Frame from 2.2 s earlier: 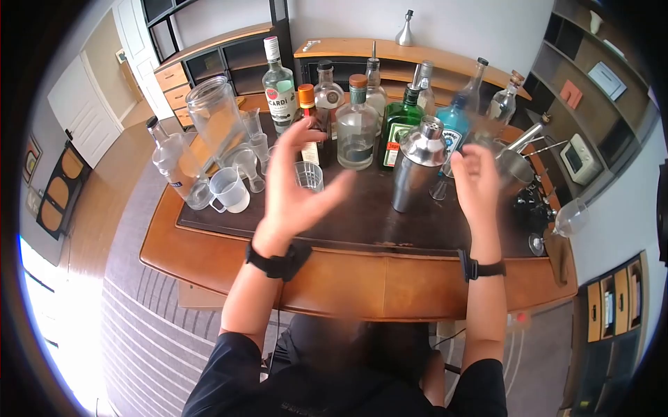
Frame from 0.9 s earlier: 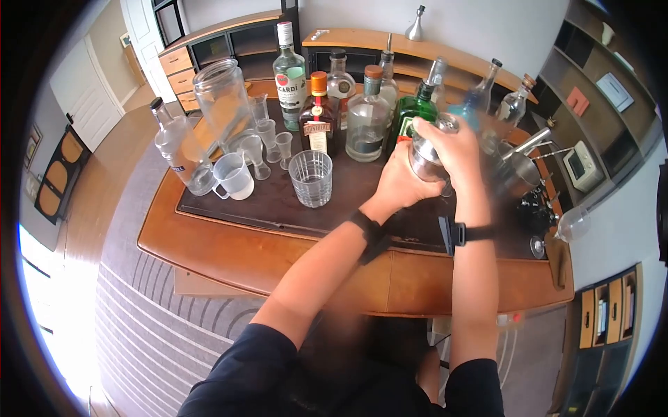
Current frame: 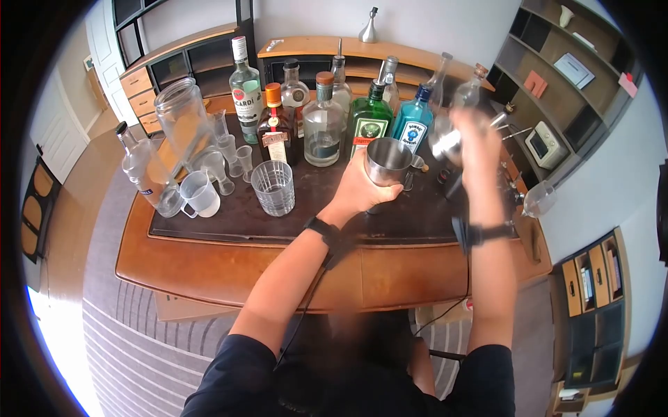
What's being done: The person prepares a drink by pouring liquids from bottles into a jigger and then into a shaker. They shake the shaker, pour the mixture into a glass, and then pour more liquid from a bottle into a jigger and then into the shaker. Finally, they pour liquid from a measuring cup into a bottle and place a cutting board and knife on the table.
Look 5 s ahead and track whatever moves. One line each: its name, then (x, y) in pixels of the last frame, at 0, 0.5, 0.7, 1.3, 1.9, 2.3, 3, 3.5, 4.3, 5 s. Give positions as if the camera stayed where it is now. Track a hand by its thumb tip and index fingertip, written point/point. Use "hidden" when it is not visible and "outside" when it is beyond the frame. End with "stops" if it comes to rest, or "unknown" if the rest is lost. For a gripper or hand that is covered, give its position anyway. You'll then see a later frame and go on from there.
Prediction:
steel cocktail shaker lid: (450, 141) (432, 208) (445, 208) stops
cut-glass tumbler: (273, 188) (273, 188) (273, 188) (273, 188) (273, 188) (275, 187) (173, 180) (173, 179) (171, 179) (184, 172)
left hand: (400, 188)/(382, 149) (405, 191)/(388, 152) (404, 191)/(379, 147) (368, 197)/(353, 168) (281, 178)/(239, 151) (290, 195)/(258, 174) (187, 184)/(157, 165) (182, 198)/(158, 172) (175, 201)/(167, 168) (175, 176)/(188, 149)
right hand: (455, 112)/(453, 114) (428, 190)/(441, 182) (431, 171)/(441, 162) (382, 176)/(405, 150) (379, 185)/(392, 164) (380, 185)/(394, 168) stops

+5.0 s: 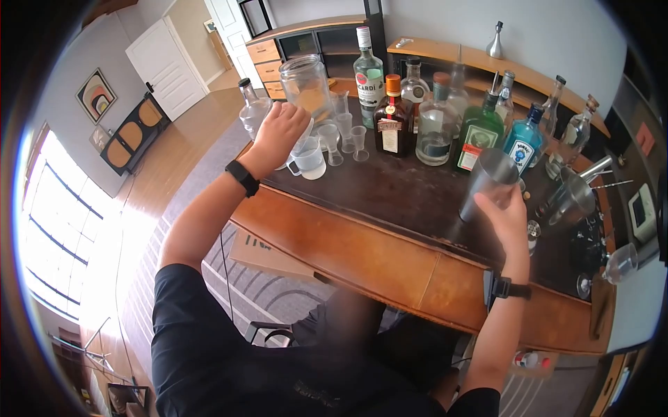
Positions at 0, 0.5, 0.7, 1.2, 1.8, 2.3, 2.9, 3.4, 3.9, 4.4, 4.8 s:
steel cocktail shaker tin: (487, 185) (487, 184) (489, 185) (496, 190) (495, 190) (495, 190) (495, 190) (504, 196) (519, 204) stops
steel cocktail shaker lid: (532, 234) (532, 234) (532, 234) (532, 234) (532, 234) (524, 237) (540, 251) stops
cut-glass tumbler: (296, 131) (292, 127) (294, 114) (394, 164) (388, 165) stops
left hand: (288, 134)/(305, 113) (284, 132)/(305, 110) (291, 133)/(289, 93) (403, 175)/(383, 145) (398, 174)/(377, 146) (401, 157)/(369, 121) (435, 195)/(434, 180) (430, 193)/(430, 185) (435, 201)/(434, 189) (428, 181)/(424, 181) (419, 171)/(414, 174)
right hand: (478, 197)/(494, 185) (478, 197)/(494, 188) (477, 196)/(495, 189) (484, 199)/(500, 188) (507, 201)/(528, 190) (526, 225)/(538, 232) (523, 175)/(547, 172) (496, 179)/(522, 159) (511, 186)/(533, 164) (481, 181)/(477, 176) (443, 213)/(445, 212)

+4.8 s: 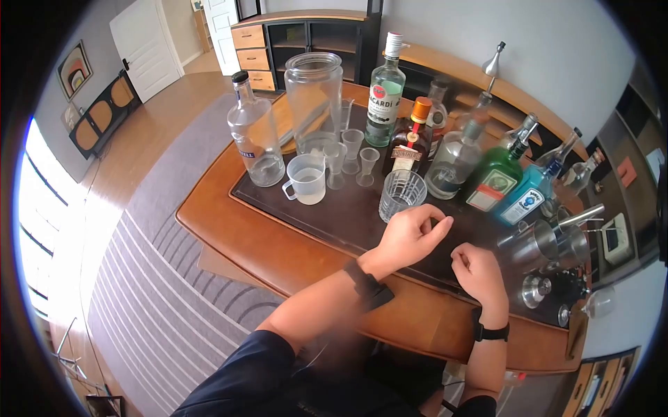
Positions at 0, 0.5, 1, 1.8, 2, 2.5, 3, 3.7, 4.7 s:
clear bottle with red label: (471, 121) (471, 121) (471, 121) (471, 121) (471, 121) (467, 134) (480, 90) (471, 116) (445, 232)
metal pour spout: (488, 91) (488, 91) (488, 91) (488, 91) (488, 91) (489, 86) (499, 28) hidden (504, 178)
left hand: (449, 222)/(440, 222) (442, 183)/(435, 169) (436, 118)/(410, 108) (462, 110)/(439, 73) (492, 109)/(470, 96) (491, 111)/(475, 105) (510, 48)/(498, 46) (557, 48)/(531, 36) (484, 211)/(473, 187)
right hand: (457, 258)/(458, 256) (463, 263)/(464, 262) (462, 268)/(464, 267) (471, 272)/(474, 267) (475, 275)/(478, 269) (478, 277)/(481, 274) (477, 276)/(482, 268) (491, 266)/(493, 259) (494, 200)/(503, 194)

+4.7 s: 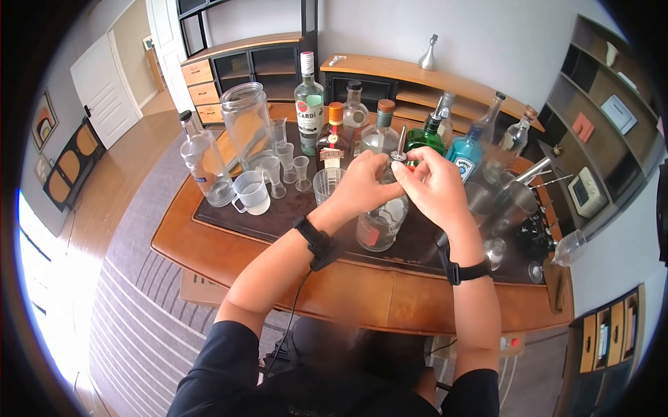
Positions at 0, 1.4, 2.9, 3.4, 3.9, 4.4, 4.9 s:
metal pour spout: (401, 149) (405, 144) (407, 138) (437, 112) (468, 148) (466, 166) (451, 188)
left hand: (400, 184)/(387, 167) (406, 188)/(399, 173) (408, 185)/(400, 165) (410, 186)/(398, 176) (407, 199)/(384, 162) (276, 175)/(249, 160) (263, 194)/(232, 191)
right hand: (394, 169)/(409, 164) (387, 152)/(409, 163) (386, 145)/(407, 159) (407, 116)/(421, 134) (445, 138)/(444, 159) (446, 156)/(445, 177) (434, 180)/(431, 194)

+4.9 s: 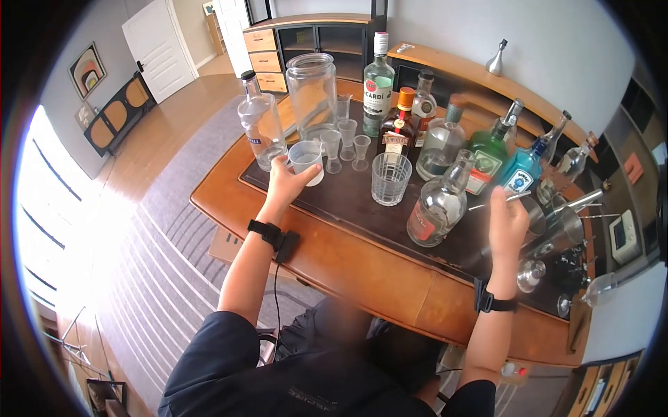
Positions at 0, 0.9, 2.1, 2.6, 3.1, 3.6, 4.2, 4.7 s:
metal pour spout: (511, 198) (501, 207) stops
plastic measuring cup: (306, 163) (312, 158) (485, 145) stops
left hand: (318, 166)/(285, 158) (273, 147)/(277, 165) (440, 98)/(431, 116) stops
right hand: (496, 186)/(490, 200) (484, 200)/(480, 212) (478, 205)/(478, 221) stops

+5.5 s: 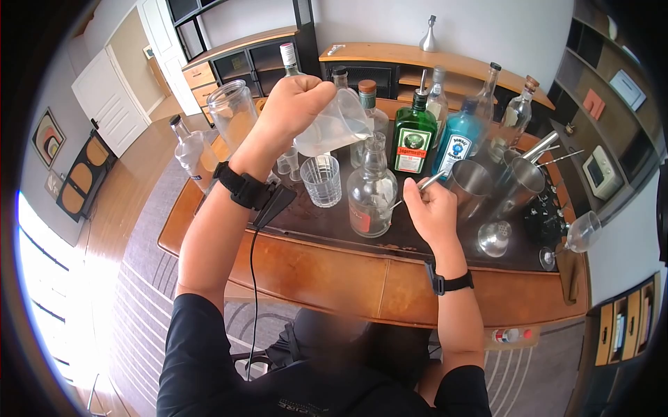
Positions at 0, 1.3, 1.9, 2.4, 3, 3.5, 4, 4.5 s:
metal pour spout: (428, 181) (429, 182) (430, 181) (431, 181) (431, 181) (439, 109) (383, 101) (386, 104)
plastic measuring cup: (334, 123) (336, 123) (336, 123) (336, 122) (335, 128) (273, 164) (239, 183) (233, 192)
left hand: (330, 87)/(325, 107) (337, 87)/(332, 106) (337, 87)/(333, 104) (339, 86)/(331, 105) (322, 93)/(324, 111) (243, 147)/(244, 164) (214, 171)/(217, 183) (214, 184)/(218, 193)
right hand: (405, 182)/(414, 201) (405, 182)/(414, 201) (406, 182)/(414, 200) (406, 182)/(415, 200) (407, 181)/(414, 198) (404, 111)/(413, 127) (365, 116)/(378, 125) (369, 121)/(373, 130)

